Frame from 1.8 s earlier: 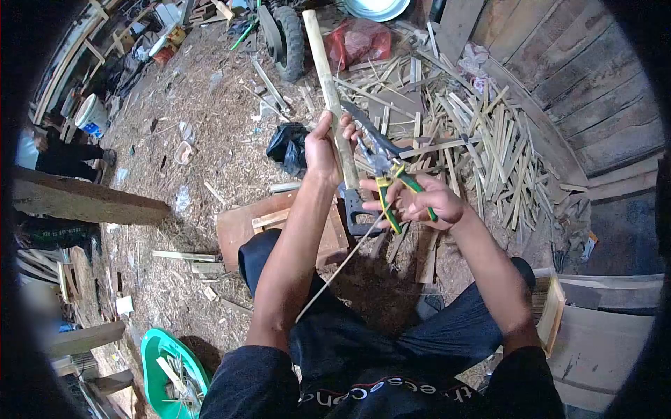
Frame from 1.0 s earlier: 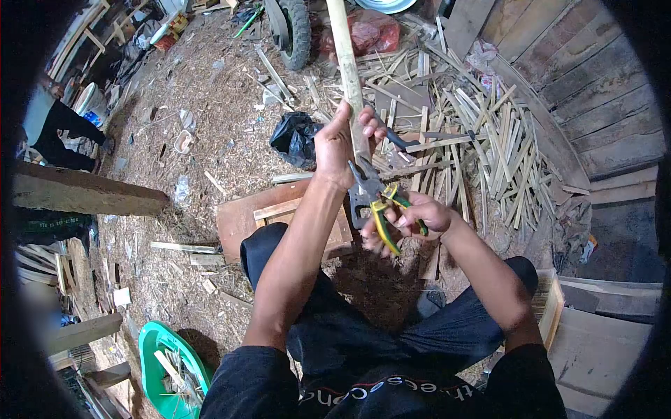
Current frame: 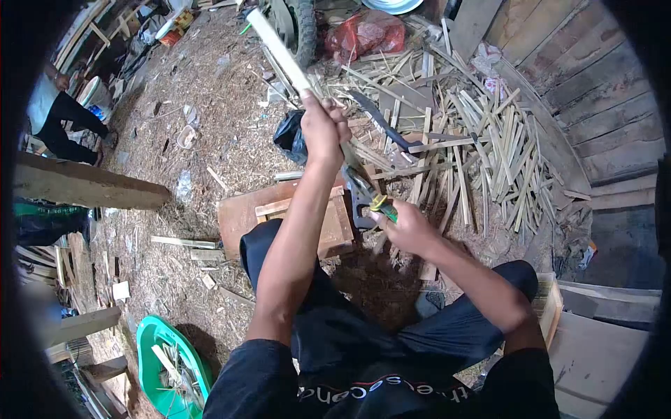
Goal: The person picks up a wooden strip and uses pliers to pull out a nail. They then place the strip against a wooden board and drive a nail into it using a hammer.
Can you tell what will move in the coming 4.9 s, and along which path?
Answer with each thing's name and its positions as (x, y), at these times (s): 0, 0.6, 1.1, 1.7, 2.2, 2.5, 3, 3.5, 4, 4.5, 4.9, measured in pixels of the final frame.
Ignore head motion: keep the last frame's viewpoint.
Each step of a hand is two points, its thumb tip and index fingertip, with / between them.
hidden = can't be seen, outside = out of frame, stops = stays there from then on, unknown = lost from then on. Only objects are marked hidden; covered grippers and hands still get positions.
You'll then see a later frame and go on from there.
pale wooden strip: (304, 92) (369, 115) (419, 137) (410, 135) (328, 127) (328, 122) (375, 113) (387, 156) (394, 183) (420, 143) (419, 119)
green and yellow pliers: (376, 200) (434, 149) (457, 146) (449, 140) (424, 150) (429, 140) (475, 136) (470, 135) (448, 193) (472, 150) (461, 122)
left hand: (301, 94)/(327, 110) (398, 146)/(383, 115) (413, 148)/(411, 162) (405, 143)/(397, 157) (272, 109)/(298, 109) (255, 121)/(275, 116) (316, 107)/(344, 103) (403, 182)/(398, 158) (409, 199)/(411, 179) (407, 157)/(403, 150) (404, 143)/(403, 159)
right hand: (376, 216)/(381, 213) (436, 170)/(425, 174) (462, 164)/(443, 160) (448, 158)/(444, 161) (429, 166)/(420, 158) (435, 155)/(426, 142) (478, 128)/(469, 132) (465, 128)/(456, 135) (452, 199)/(453, 200) (474, 158)/(467, 154) (472, 137)/(456, 123)

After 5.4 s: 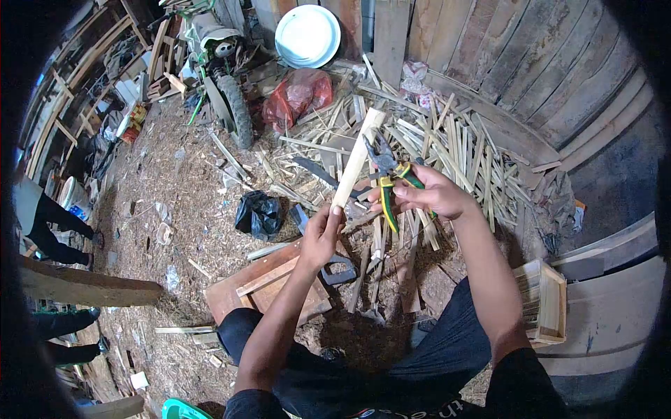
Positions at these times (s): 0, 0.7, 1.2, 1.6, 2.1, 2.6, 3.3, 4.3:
pale wooden strip: (351, 173) (358, 179) (313, 220) (309, 257) (315, 266) (305, 282) (272, 267) (271, 267)
green and yellow pliers: (391, 175) (397, 163) (383, 206) (387, 227) (391, 247) stops
wooden-handled hammer: (360, 281) (360, 281) (360, 281) (360, 281) (358, 283) (365, 272) (322, 241) (262, 251)
left hand: (337, 209)/(341, 221) (345, 208)/(343, 222) (313, 220)/(320, 223) (310, 264)/(309, 260) (317, 271)/(317, 269) (307, 292)/(304, 288) (274, 277)/(270, 263) (268, 336)/(263, 324)
right hand: (398, 189)/(380, 179) (388, 181)/(390, 177) (382, 216)/(383, 210) (385, 235)/(389, 228) (347, 253)/(354, 248) (359, 268)/(363, 267) (310, 233)/(319, 234) (260, 237)/(266, 238)

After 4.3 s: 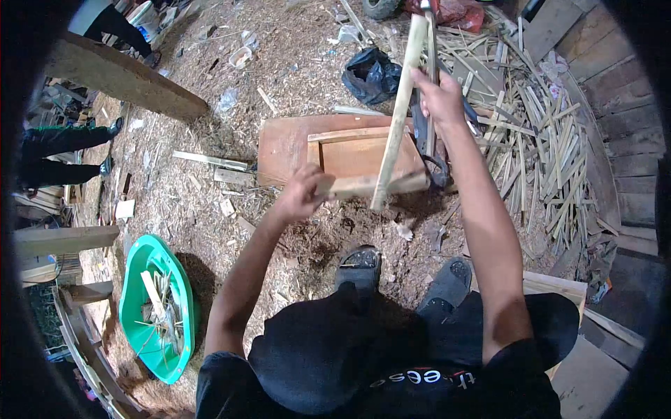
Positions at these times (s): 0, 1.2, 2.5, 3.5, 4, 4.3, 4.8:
pale wooden strip: (399, 110) (335, 88) (311, 77) (308, 83) stops
wooden-handled hammer: (431, 73) (356, 43) (318, 85) (313, 90) stops
left hand: (328, 197)/(330, 179) (278, 134)/(314, 143) (315, 151)/(308, 139) (313, 155)/(309, 141) (311, 154)/(311, 141) stops
right hand: (413, 70)/(415, 77) (348, 29)/(351, 33) (309, 94)/(311, 95) (306, 99)/(307, 97) (306, 98)/(308, 98) (306, 98)/(308, 98) (306, 103)/(311, 102)

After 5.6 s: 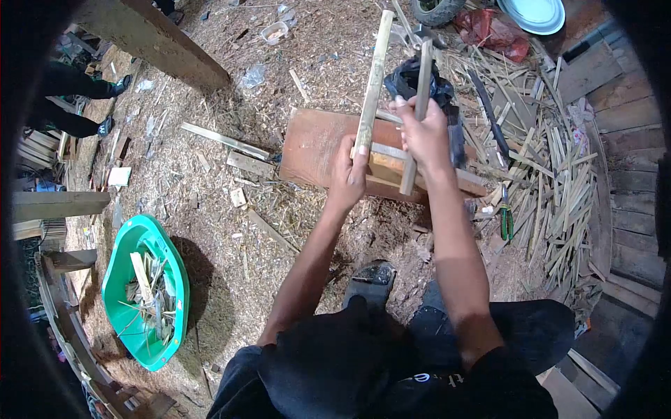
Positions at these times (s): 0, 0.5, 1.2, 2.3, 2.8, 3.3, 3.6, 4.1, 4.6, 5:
wooden-handled hammer: (420, 105) (423, 117) (394, 125) (392, 121) (395, 114) (388, 114) (388, 113) (385, 122) (396, 113) (390, 114)
wooden board with frame edging: (414, 177) (429, 181) (427, 189) (432, 189) (400, 181) (401, 181) (401, 180) (428, 183) (406, 181) (407, 183)
left hand: (364, 146)/(365, 144) (360, 153)/(364, 146) (354, 171)/(360, 156) (359, 171)/(364, 153) (364, 161)/(365, 143) (358, 162)/(362, 140) (359, 162)/(361, 140) (367, 164)/(363, 145) stops
right hand: (398, 98)/(407, 106) (405, 132)/(408, 129) (364, 151)/(382, 146) (364, 147)/(380, 140) (373, 137)/(386, 128) (360, 140)/(377, 132) (360, 139)/(375, 131) (364, 144)/(380, 140) (367, 131)/(381, 123) (361, 135)/(379, 131)

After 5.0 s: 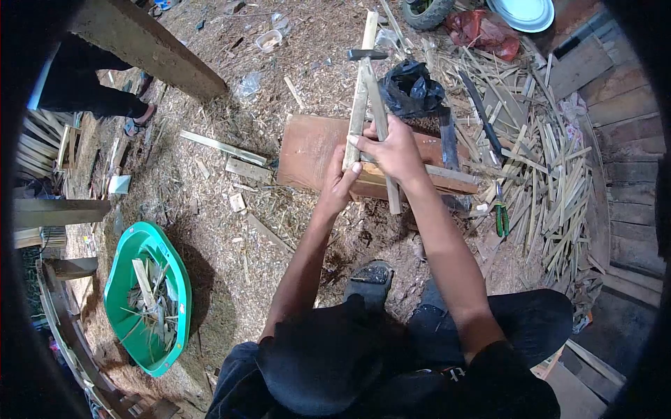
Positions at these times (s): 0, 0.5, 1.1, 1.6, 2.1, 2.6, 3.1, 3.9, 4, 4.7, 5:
pale wooden strip: (360, 92) (359, 92) (358, 94) (360, 94) (359, 94) (350, 99) (321, 142) (332, 114) stops
wooden-handled hammer: (380, 117) (376, 115) (375, 116) (419, 126) (395, 132) (399, 136) (423, 151) (410, 171) stops
wooden board with frame edging: (398, 182) (399, 182) (397, 182) (403, 178) (404, 181) (397, 183) (363, 226) (367, 216) stops
left hand: (360, 163)/(358, 148) (358, 162)/(357, 146) (352, 160)/(357, 149) (352, 160)/(356, 151) (352, 162)/(356, 151) (348, 166)/(356, 157) (303, 183)/(309, 196) (389, 104)/(389, 93) (400, 85)/(403, 78) (394, 114)/(388, 102) (393, 117)/(388, 104)
right hand: (353, 138)/(370, 133) (352, 138)/(368, 134) (353, 139)/(367, 134) (400, 130)/(404, 130) (385, 143)/(395, 143) (391, 149)/(393, 145) (414, 156)/(422, 157) (425, 96)/(426, 91) (415, 77)/(413, 72) (406, 101)/(408, 96) (405, 102)/(410, 98)

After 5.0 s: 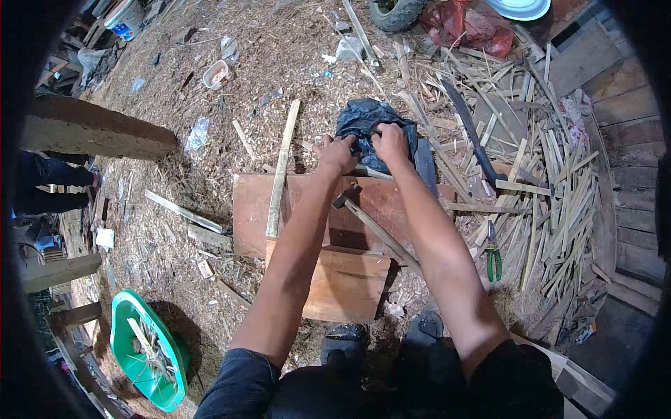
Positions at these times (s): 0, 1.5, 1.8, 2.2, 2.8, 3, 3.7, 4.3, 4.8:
pale wooden strip: (282, 168) (282, 168) (282, 168) (282, 168) (276, 158) (273, 178) (259, 234) stops
wooden board with frame edging: (338, 283) (338, 283) (320, 281) (319, 279) (322, 285) stops
small metal nail: hidden (359, 161) (331, 204) hidden hidden hidden (346, 198) (321, 208) (316, 209)
left hand: (358, 157)/(352, 140) (324, 186)/(327, 169) (245, 239)/(253, 237) (285, 247)/(269, 239) (275, 226)/(277, 207) (303, 227)/(309, 212) (302, 214)/(301, 200) (304, 218)/(309, 210) (307, 216)/(308, 207)
right hand: (373, 136)/(378, 128) (367, 156)/(364, 156) (321, 206)/(321, 203) (295, 212)/(295, 221) (302, 222)/(306, 223) (326, 210)/(329, 211) (347, 195)/(341, 192) (323, 206)/(324, 200) (319, 209)/(320, 204)

